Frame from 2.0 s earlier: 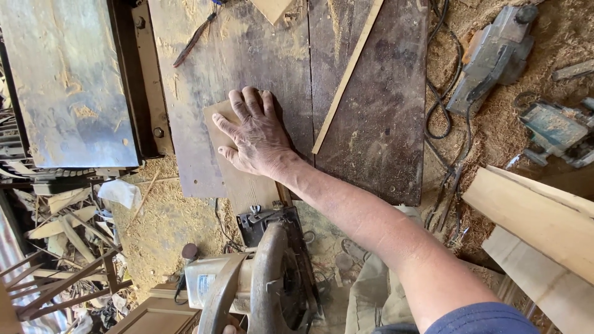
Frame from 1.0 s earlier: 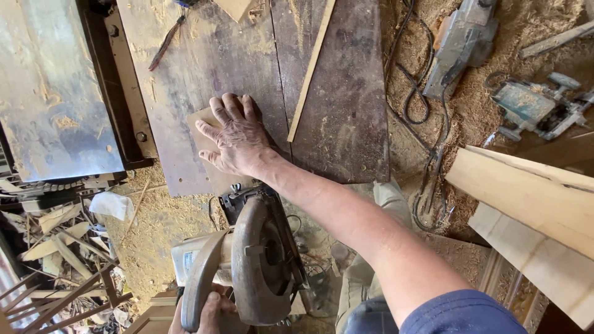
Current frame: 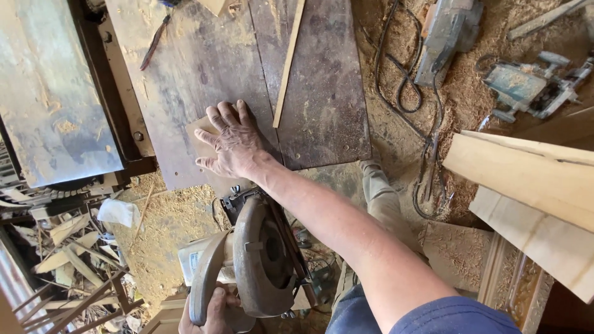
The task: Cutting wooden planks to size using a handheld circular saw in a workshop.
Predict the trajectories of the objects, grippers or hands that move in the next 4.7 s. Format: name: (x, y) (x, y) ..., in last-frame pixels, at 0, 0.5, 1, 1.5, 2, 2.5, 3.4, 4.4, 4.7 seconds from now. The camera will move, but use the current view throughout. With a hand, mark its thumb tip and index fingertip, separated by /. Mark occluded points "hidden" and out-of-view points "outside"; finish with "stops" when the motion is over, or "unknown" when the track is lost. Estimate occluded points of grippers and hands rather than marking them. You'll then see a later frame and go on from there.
handheld circular saw: (248, 260) (242, 246) (241, 245) (246, 237) (244, 237) (320, 276) (361, 235) (364, 237) (352, 235)
darker tan wooden plank: (241, 190) (241, 190) (241, 190) (241, 190) (250, 186) (308, 216) (317, 193) (315, 189) (311, 188)
left hand: (220, 286)/(226, 286) (215, 275)/(218, 273) (213, 267)/(216, 260) (221, 261)/(223, 261) (216, 258)/(220, 263) (296, 305)/(298, 310) (326, 254)/(322, 252) (332, 264)/(333, 271) (325, 262)/(317, 265)
right hand: (196, 163)/(197, 130) (192, 162)/(198, 129) (192, 161)/(199, 128) (203, 156)/(203, 124) (293, 271)/(298, 246) (338, 295)/(337, 294) (363, 275)/(388, 283) (373, 285)/(377, 281) (367, 281)/(380, 286)

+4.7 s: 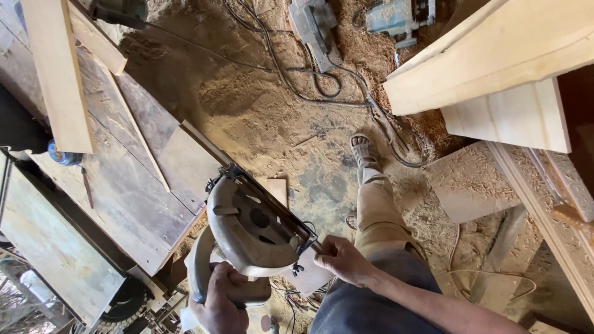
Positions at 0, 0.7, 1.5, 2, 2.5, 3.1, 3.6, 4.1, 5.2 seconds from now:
handheld circular saw: (243, 232) (240, 226) (229, 220) (224, 213) (238, 220) (250, 236) (246, 235) (238, 229) (221, 209)
darker tan wooden plank: (249, 212) (246, 210) (245, 212) (246, 210) (259, 214) (255, 217) (257, 216) (259, 215) (261, 226)
left hand: (222, 265)/(222, 270) (217, 262)/(207, 275) (204, 252)/(208, 257) (199, 245)/(202, 251) (214, 253)/(218, 256) (228, 269)/(230, 275) (224, 268)/(229, 270) (217, 259)/(222, 263) (192, 235)/(198, 240)
right hand: (316, 260)/(327, 258) (313, 261)/(324, 266) (311, 263)/(321, 269) (311, 263)/(323, 268) (309, 265)/(317, 270) (311, 261)/(312, 263) (310, 267)/(316, 274) stops

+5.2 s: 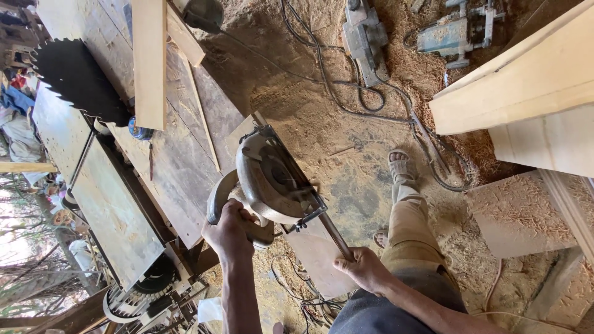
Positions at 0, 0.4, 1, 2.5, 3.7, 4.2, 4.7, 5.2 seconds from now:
handheld circular saw: (265, 186) (260, 176) (250, 167) (229, 139) hidden hidden hidden (252, 281)
darker tan wooden plank: (292, 218) (291, 218) (287, 213) (284, 208) (256, 225) (217, 203) (207, 193) (208, 192)
left hand: (237, 204)/(241, 209) (232, 196)/(235, 199) (222, 183)/(224, 184) (200, 149)/(205, 152) unknown
right hand: (334, 262)/(342, 270) (333, 262)/(344, 270) (331, 262)/(342, 270) (332, 258)/(352, 214) (260, 258)/(266, 252) (225, 232)/(238, 229) (199, 222)/(189, 217) (238, 213)/(201, 225)

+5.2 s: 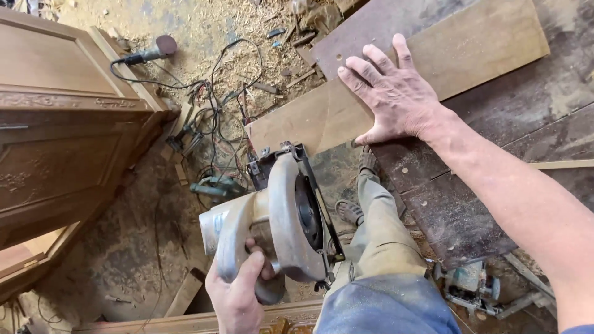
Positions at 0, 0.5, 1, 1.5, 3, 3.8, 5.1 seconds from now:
handheld circular saw: (274, 218) (277, 215) (278, 213) (278, 211) (266, 191) (260, 178) (245, 154)
left hand: (258, 252)/(253, 243) (261, 246)/(260, 249) (264, 246)/(263, 249) (264, 243)/(264, 245) (254, 221)/(253, 223) (246, 206)/(247, 209) (234, 181)/(232, 187)
right hand: (357, 150)/(342, 69) (359, 144)/(344, 69) (360, 143)/(345, 70) (361, 143)/(345, 70) (358, 143)/(347, 78) (358, 142)/(348, 81) (354, 138)/(349, 82)

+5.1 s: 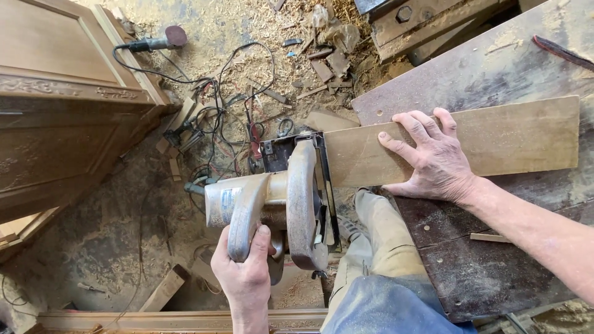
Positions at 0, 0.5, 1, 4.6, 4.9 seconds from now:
handheld circular saw: (277, 198) (273, 186) (271, 172) hidden hidden
darker tan wooden plank: (436, 147) (436, 147) (436, 147) (439, 171) (390, 50)
pale wooden plank: hidden hidden hidden outside (450, 265)
left hand: (264, 226)/(260, 230) (261, 212)/(256, 218) (257, 196)/(253, 203) (365, 111)/(334, 134) outside
right hand: (379, 188)/(384, 136) (380, 184)/(384, 137) (378, 184)/(384, 137) (570, 290)/outside (398, 248)/(437, 199)

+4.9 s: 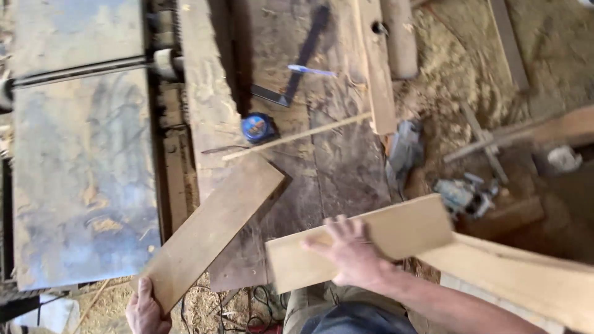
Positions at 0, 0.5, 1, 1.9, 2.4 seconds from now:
darker tan wooden plank: (212, 232) (306, 192) (306, 192) (310, 196) (313, 194)
pale wooden plank: (360, 243) (334, 241) (324, 238) (310, 193) (311, 191)
left hand: (144, 276)/(155, 285) (220, 217)/(203, 209) (259, 264)/(230, 254) (262, 239)/(255, 186) (266, 237)/(257, 180)
right hand: (340, 277)/(307, 241) (409, 228)/(430, 208) (368, 226)/(386, 195) (364, 210)/(332, 163) (363, 211)/(336, 161)

